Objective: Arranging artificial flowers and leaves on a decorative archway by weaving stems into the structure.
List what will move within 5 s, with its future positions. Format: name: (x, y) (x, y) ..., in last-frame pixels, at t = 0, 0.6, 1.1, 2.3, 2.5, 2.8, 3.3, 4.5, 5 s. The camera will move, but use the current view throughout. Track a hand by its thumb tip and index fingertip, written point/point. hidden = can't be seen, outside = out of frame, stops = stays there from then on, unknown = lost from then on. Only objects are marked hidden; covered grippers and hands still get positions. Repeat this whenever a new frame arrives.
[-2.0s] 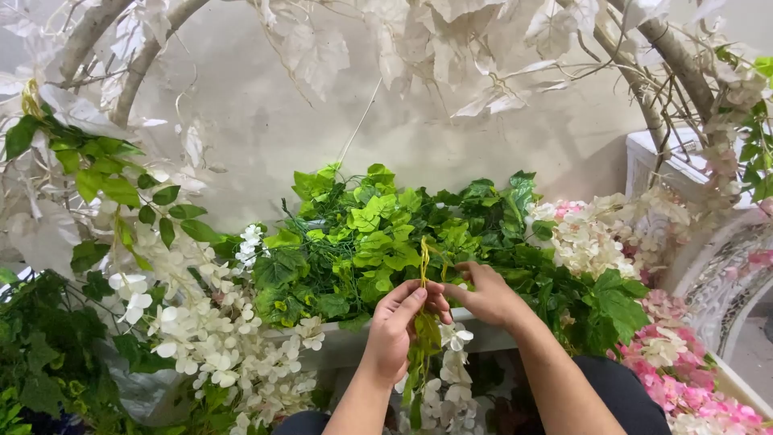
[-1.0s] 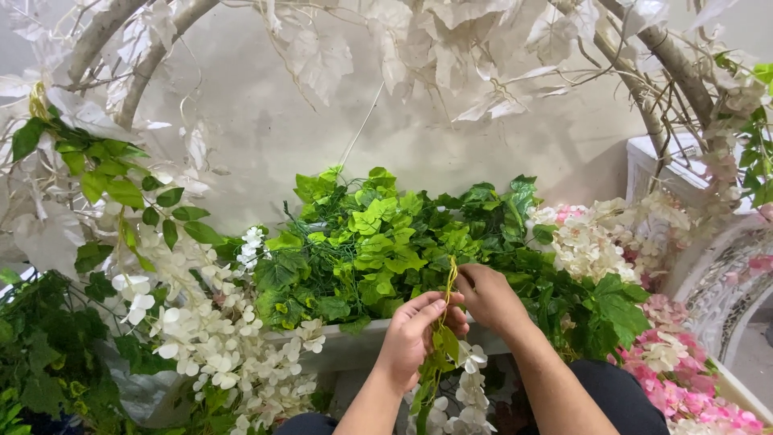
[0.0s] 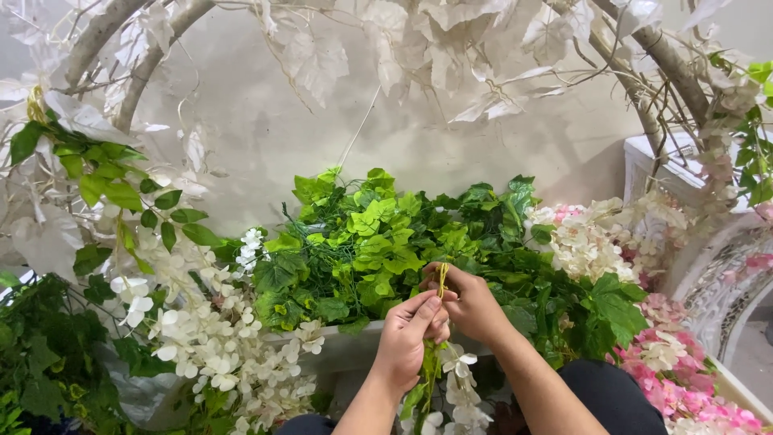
white wisteria sprig with green leaves: (435, 353) (431, 338) (427, 338) (448, 339) (437, 338) (435, 341) (429, 330) (449, 318) (441, 337)
left hand: (437, 298)/(457, 299) (424, 286)/(444, 279) (413, 282)/(427, 301) (407, 292)/(410, 276) (407, 289)/(418, 278) (426, 298)/(421, 286) (426, 304)/(428, 293) (416, 295)/(425, 295) (425, 291)/(424, 279)
right hand: (431, 288)/(423, 275) (454, 286)/(456, 293) (433, 315)/(425, 314) (436, 298)/(433, 304) (430, 307)/(429, 310) (430, 304)/(434, 307) (432, 307)/(433, 310) (447, 281)/(446, 284) (431, 298)/(429, 296)

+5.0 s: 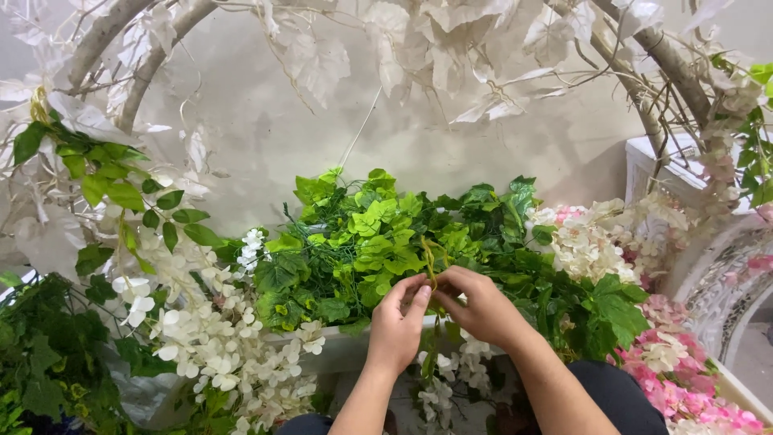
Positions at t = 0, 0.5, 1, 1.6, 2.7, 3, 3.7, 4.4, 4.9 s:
white wisteria sprig with green leaves: (442, 336) (428, 326) (426, 348) (418, 360) (411, 357) (405, 356) (404, 360) (407, 361) (426, 343)
left hand: (427, 289)/(426, 277) (408, 284)/(417, 279) (411, 287)/(428, 281) (397, 288)/(413, 275) (393, 282)/(411, 274) (386, 280)/(405, 271) (400, 286)/(421, 281) (396, 283)/(418, 278) (411, 280)/(422, 281)
right hand: (432, 297)/(431, 295) (446, 276)/(442, 271) (451, 288)/(441, 280) (432, 290)/(429, 293) (440, 285)/(432, 271) (432, 300)/(424, 293) (443, 291)/(429, 293) (444, 292)/(464, 314) (442, 273)/(447, 259)

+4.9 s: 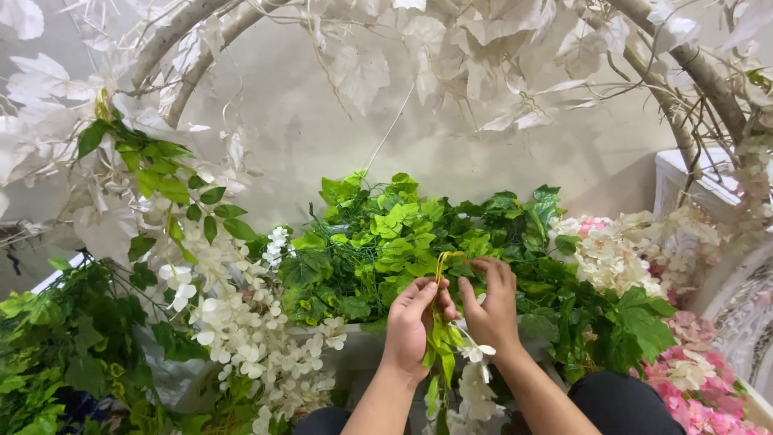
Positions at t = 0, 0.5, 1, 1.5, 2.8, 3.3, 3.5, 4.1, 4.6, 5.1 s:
white wisteria sprig with green leaves: (447, 346) (419, 323) (307, 255) (173, 178) (163, 120) (189, 118) (188, 118) (181, 119) (195, 129) (193, 133)
left hand: (435, 284)/(445, 285) (388, 256)/(403, 248) (251, 193)/(266, 180) (11, 72)/(27, 56) outside (48, 7)/(56, 0) outside (33, 16)/(38, 9) (93, 45)/(105, 44) (101, 54)/(122, 47)
right hand: (463, 279)/(469, 266) (433, 278)/(428, 260) (305, 278)/(309, 232) (244, 254)/(261, 281) (219, 154)/(216, 175) (226, 160)/(229, 184) (223, 158)/(230, 173) (212, 151)/(213, 150) (212, 138)/(218, 165) (228, 135)/(231, 163)

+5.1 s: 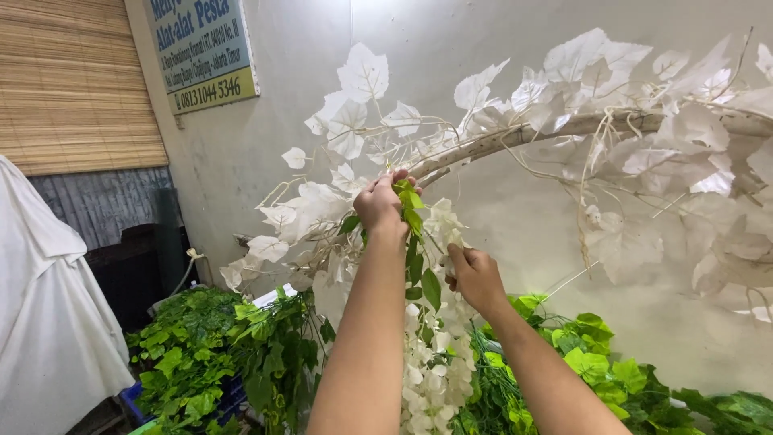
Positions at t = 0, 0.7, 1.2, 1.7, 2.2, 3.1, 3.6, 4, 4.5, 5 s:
white wisteria sprig with green leaves: (425, 242) (420, 251) (429, 265) (436, 267) (424, 266) (411, 280) (414, 300) stops
left hand: (389, 176)/(404, 172) (428, 253)/(411, 263) (441, 254)/(417, 281) (436, 254)/(417, 273) (444, 287)/(440, 278) (436, 309)/(418, 307) (482, 382)/(468, 379) (490, 387)/(458, 358) (516, 405)/(493, 382) outside/(453, 421)
right hand: (450, 249)/(442, 271) (439, 301)/(439, 300) (463, 330)/(458, 332) (468, 305)/(474, 316) (452, 328)/(467, 306) (476, 346)/(472, 333) (489, 381)/(485, 374) (506, 383)/(503, 381) (531, 409)/(523, 404) outside

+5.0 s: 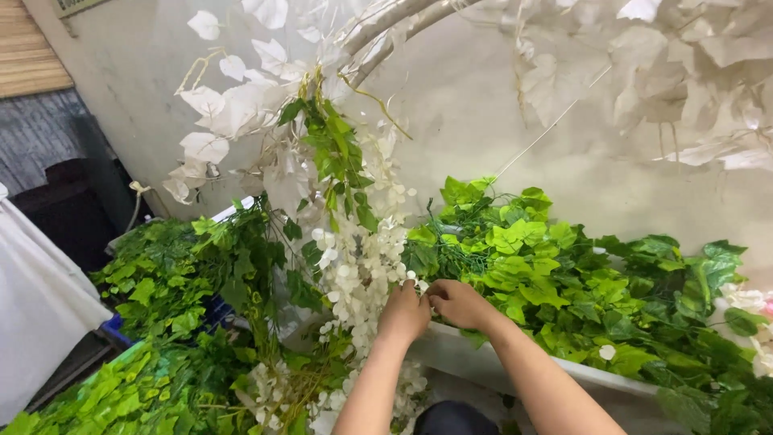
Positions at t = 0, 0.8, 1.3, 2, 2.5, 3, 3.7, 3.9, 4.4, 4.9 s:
white wisteria sprig with green leaves: hidden outside outside outside outside (311, 434) (314, 412) (315, 402) (322, 388) (325, 399)
left hand: (422, 294)/(410, 284) (326, 344)/(335, 339) (293, 376)/(301, 374) outside outside outside/(288, 422) (312, 404)/(312, 396) (311, 394)/(309, 384) (311, 400)/(305, 395) (343, 422)/outside
right hand: (431, 294)/(425, 293) (331, 360)/(340, 373) (297, 394)/(305, 398) outside outside (315, 421)/(312, 407) (290, 388)/(291, 383) (292, 384)/(294, 378) (292, 359)/(292, 353) (295, 373)/(292, 369)

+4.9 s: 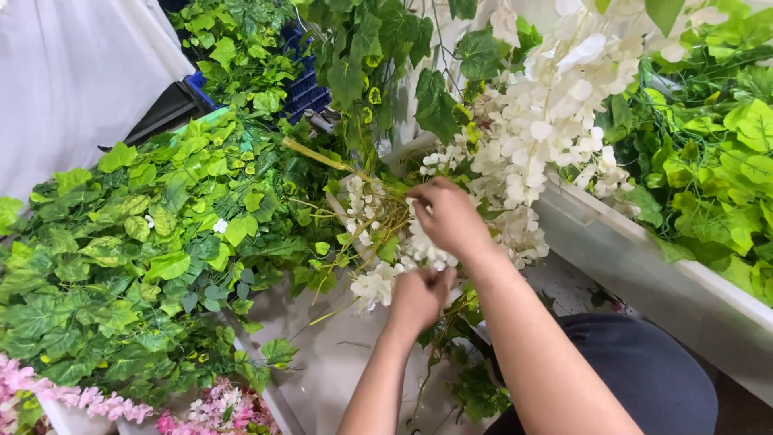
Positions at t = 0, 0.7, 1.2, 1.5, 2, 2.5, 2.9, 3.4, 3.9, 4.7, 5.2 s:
white wisteria sprig with green leaves: (432, 242) (419, 274) (439, 304) (448, 306) (463, 299) (475, 277) (532, 242) (749, 279) outside outside outside
left hand: (454, 275)/(451, 292) (430, 318)/(434, 309) (446, 327)/(443, 339) (456, 332)/(450, 345) (463, 305)/(461, 291) (455, 258)/(451, 254) (521, 203)/(513, 200) (759, 227)/(739, 227) outside outside outside
right hand: (416, 206)/(409, 199) (403, 250)/(396, 242) (440, 301)/(445, 305) (454, 312)/(454, 317) (480, 304)/(458, 299) (476, 268)/(467, 252) (536, 220)/(530, 217) (751, 241)/(740, 257) outside outside outside

